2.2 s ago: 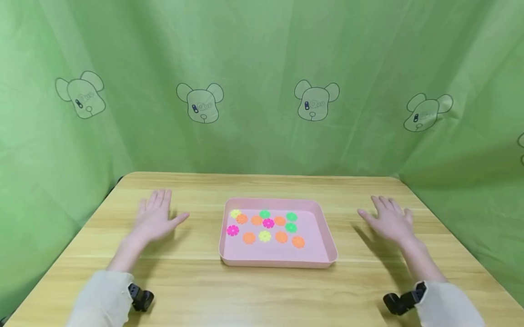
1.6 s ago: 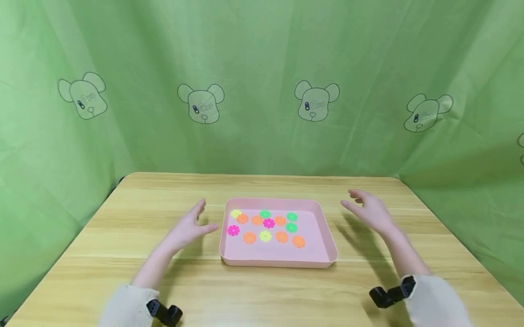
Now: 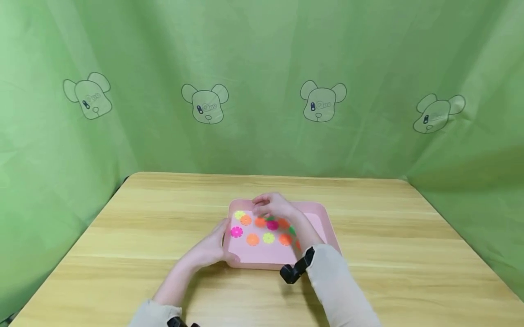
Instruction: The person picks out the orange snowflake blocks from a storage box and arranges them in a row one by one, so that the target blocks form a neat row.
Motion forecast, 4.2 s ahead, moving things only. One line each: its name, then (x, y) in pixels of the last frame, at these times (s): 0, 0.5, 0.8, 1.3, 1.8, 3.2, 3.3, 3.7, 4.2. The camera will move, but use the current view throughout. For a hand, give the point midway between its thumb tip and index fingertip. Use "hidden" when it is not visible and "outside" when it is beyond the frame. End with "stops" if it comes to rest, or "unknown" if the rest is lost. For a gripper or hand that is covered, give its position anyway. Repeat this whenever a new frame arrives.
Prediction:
orange snowflake block: (246, 221) (246, 221) (246, 221) (245, 221) (245, 220) (269, 207) (275, 206) (302, 205) (343, 214)
right hand: (265, 205) (260, 211) (260, 214) (258, 219) (258, 219) (285, 203) (290, 202) (318, 202) (357, 211)

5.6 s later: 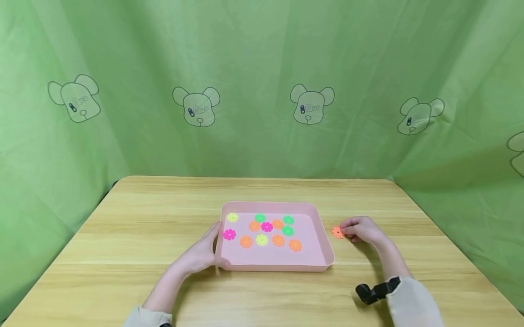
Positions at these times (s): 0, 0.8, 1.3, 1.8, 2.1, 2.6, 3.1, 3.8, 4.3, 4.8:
right hand: (351, 229) (352, 228) (347, 212) (323, 201) (303, 199) (276, 207) (267, 216) (267, 224) (268, 225) (268, 221)

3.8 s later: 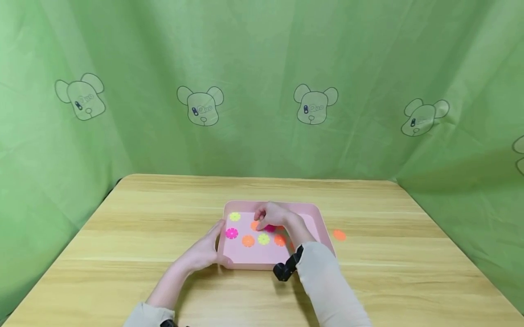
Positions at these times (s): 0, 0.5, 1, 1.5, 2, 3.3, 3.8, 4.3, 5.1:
orange snowflake block: (256, 225) (257, 225) (258, 224) (262, 221) (277, 211) (354, 221) (357, 231) (353, 234) (352, 236)
right hand: (269, 223) (271, 224) (270, 220) (277, 219) (293, 207) (366, 220) (369, 228) stops

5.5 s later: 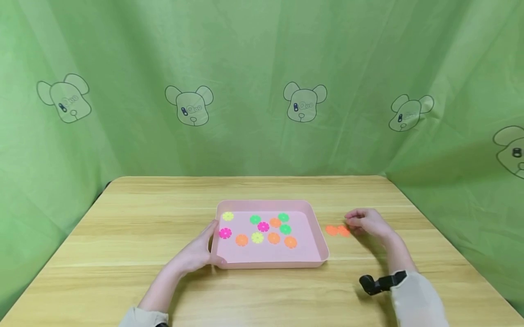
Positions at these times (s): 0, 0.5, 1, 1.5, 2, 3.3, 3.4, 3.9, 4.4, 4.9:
orange snowflake block: (275, 223) (275, 223) (275, 223) (275, 223) (275, 223) (276, 222) (276, 221) (279, 219) (286, 211) (309, 209)
right hand: (357, 218) (337, 201) (304, 198) (291, 210) (287, 217) (289, 218) (289, 217) (293, 215) (300, 207) (322, 205)

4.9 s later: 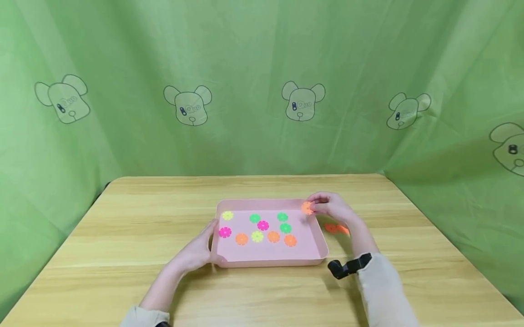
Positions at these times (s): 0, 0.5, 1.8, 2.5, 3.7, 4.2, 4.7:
orange snowflake block: (308, 208) (336, 210) (355, 226) stops
right hand: (321, 204) (348, 207) (368, 221) (369, 224) (363, 212) (340, 203) (309, 195)

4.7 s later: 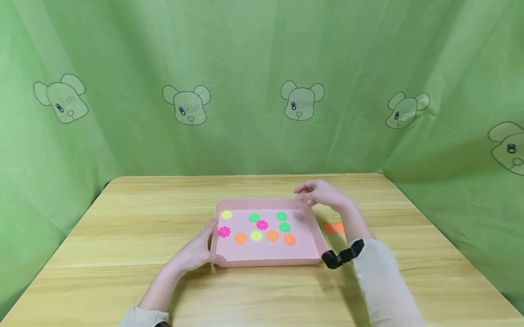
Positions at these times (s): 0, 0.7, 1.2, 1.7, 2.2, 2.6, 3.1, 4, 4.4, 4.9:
orange snowflake block: (241, 238) (241, 238) (241, 238) (241, 238) (240, 237) (241, 234) (243, 231) (256, 221) (269, 216) (294, 211)
right hand: (308, 195) (266, 204) (251, 223) (253, 234) (255, 235) (255, 230) (256, 227) (270, 218) (283, 212) (308, 208)

